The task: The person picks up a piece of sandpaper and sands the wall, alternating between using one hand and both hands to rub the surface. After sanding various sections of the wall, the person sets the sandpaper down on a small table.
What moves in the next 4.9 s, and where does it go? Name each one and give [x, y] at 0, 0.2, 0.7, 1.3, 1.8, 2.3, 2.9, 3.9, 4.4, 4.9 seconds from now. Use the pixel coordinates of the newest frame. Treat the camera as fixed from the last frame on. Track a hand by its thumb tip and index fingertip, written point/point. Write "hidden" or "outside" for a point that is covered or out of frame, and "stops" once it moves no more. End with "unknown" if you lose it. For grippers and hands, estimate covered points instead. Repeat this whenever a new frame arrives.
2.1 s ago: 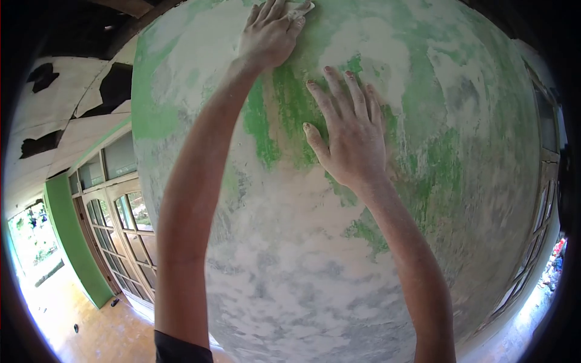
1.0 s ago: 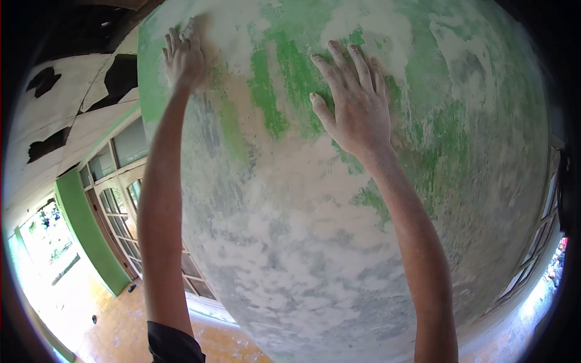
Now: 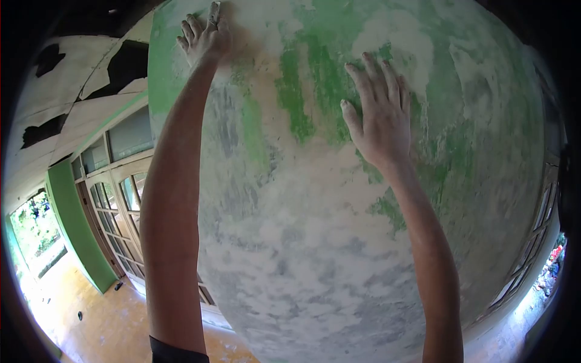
piece of white sandpaper: [212, 18] [210, 9] hidden hidden [256, 26] [248, 154] [279, 280] [312, 291] [321, 300] [361, 322]
left hand: [221, 15]/[209, 1] [226, 3]/outside [292, 3]/outside outside [259, 26]/[260, 5] [264, 165]/[264, 137] [285, 280]/[279, 262] [320, 291]/[313, 275] [327, 301]/[325, 286] [353, 323]/[368, 315]
right hand: [348, 100]/[353, 66] [347, 103]/[354, 68] [346, 105]/[354, 67] [347, 105]/[355, 67] [346, 104]/[354, 67] [357, 112]/[362, 74] [369, 169]/[380, 137] [380, 210]/[396, 182] [382, 213]/[400, 182] [382, 212]/[402, 183]

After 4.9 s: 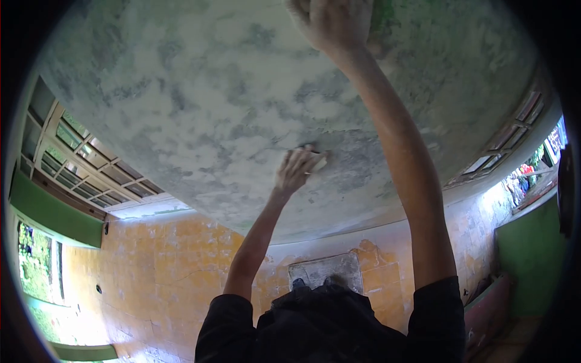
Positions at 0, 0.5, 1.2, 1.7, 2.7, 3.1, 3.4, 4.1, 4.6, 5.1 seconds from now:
piece of white sandpaper: [315, 162] [177, 51] hidden hidden hidden hidden hidden hidden hidden hidden
left hand: [307, 164]/[321, 152] [195, 48]/[167, 22] unknown

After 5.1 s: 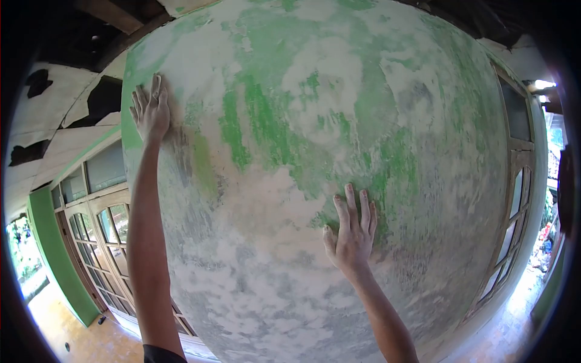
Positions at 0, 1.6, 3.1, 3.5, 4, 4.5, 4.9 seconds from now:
piece of white sandpaper: [154, 91] [334, 123] [304, 215] [300, 201] [302, 64] [266, 42] [343, 8]
left hand: [167, 89]/[158, 73] [345, 145]/[345, 112] [295, 234]/[286, 203] [285, 233]/[273, 203] unknown
right hand: [329, 228]/[338, 196] outside [292, 247]/[301, 214] [286, 222]/[289, 186] [295, 71]/[290, 46] [269, 38]/[266, 22] [335, 11]/outside

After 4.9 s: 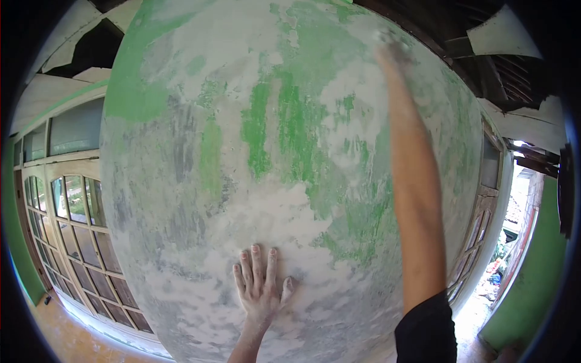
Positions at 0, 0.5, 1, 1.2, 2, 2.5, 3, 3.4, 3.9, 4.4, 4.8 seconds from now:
piece of white sandpaper: [384, 38] [405, 51] [359, 29] [420, 66] [363, 35] [389, 37] [362, 30] [350, 30] [344, 28] [362, 28] [377, 34]
right hand: [376, 38]/[381, 23] [394, 46]/[396, 36] [355, 34]/[347, 19] [412, 59]/[413, 53] [363, 33]/[362, 23] [377, 35]/[383, 30] [363, 29]/[366, 16] [357, 32]/[358, 17] [346, 26]/[340, 10] [357, 27]/[351, 14] [369, 31]/[372, 30]

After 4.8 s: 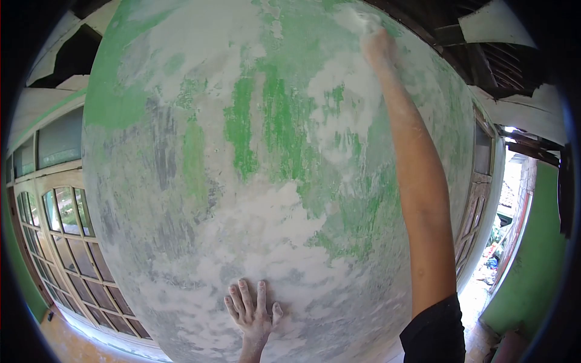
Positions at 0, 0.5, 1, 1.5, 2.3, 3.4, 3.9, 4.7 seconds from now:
piece of white sandpaper: [365, 22] [342, 19] [366, 22] [334, 33] [353, 24] [336, 22] [352, 22] [364, 21]
left hand: [274, 302]/[258, 280] [273, 302]/[257, 281] [272, 303]/[256, 282] [273, 302]/[254, 281] [276, 303]/[255, 281] [290, 115]/[283, 70] unknown
right hand: [357, 19]/[359, 18] [338, 13]/[350, 4] [359, 20]/[362, 16] [326, 16]/outside [353, 22]/[355, 13] [332, 17]/[329, 3] [354, 18]/[357, 10] [361, 25]/[360, 14]

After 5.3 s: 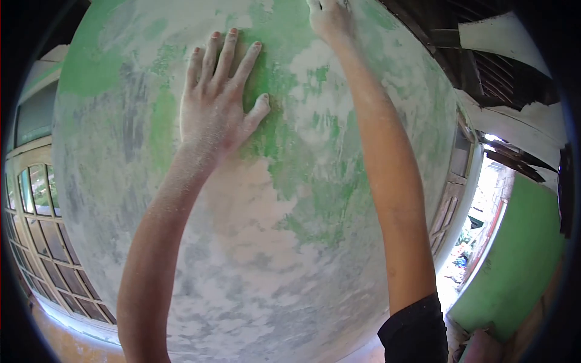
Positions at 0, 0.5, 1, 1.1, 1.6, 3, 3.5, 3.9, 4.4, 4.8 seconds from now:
piece of white sandpaper: [318, 5] [346, 25] [402, 74] [409, 89] [371, 207] [337, 242] [378, 209] [378, 215] [329, 232] [334, 235]
left hand: [262, 92]/[259, 42] [258, 92]/[259, 44] [227, 96]/[230, 49] [228, 95]/[229, 47] [256, 160]/[249, 115] unknown
right hand: outside [342, 20]/[342, 10] [395, 65]/[396, 56] [404, 83]/[406, 77] [360, 217]/[360, 201] [343, 239]/[341, 230] [353, 214]/[351, 204] [357, 213]/[355, 203] [329, 233]/[318, 233] [335, 235]/[324, 234]

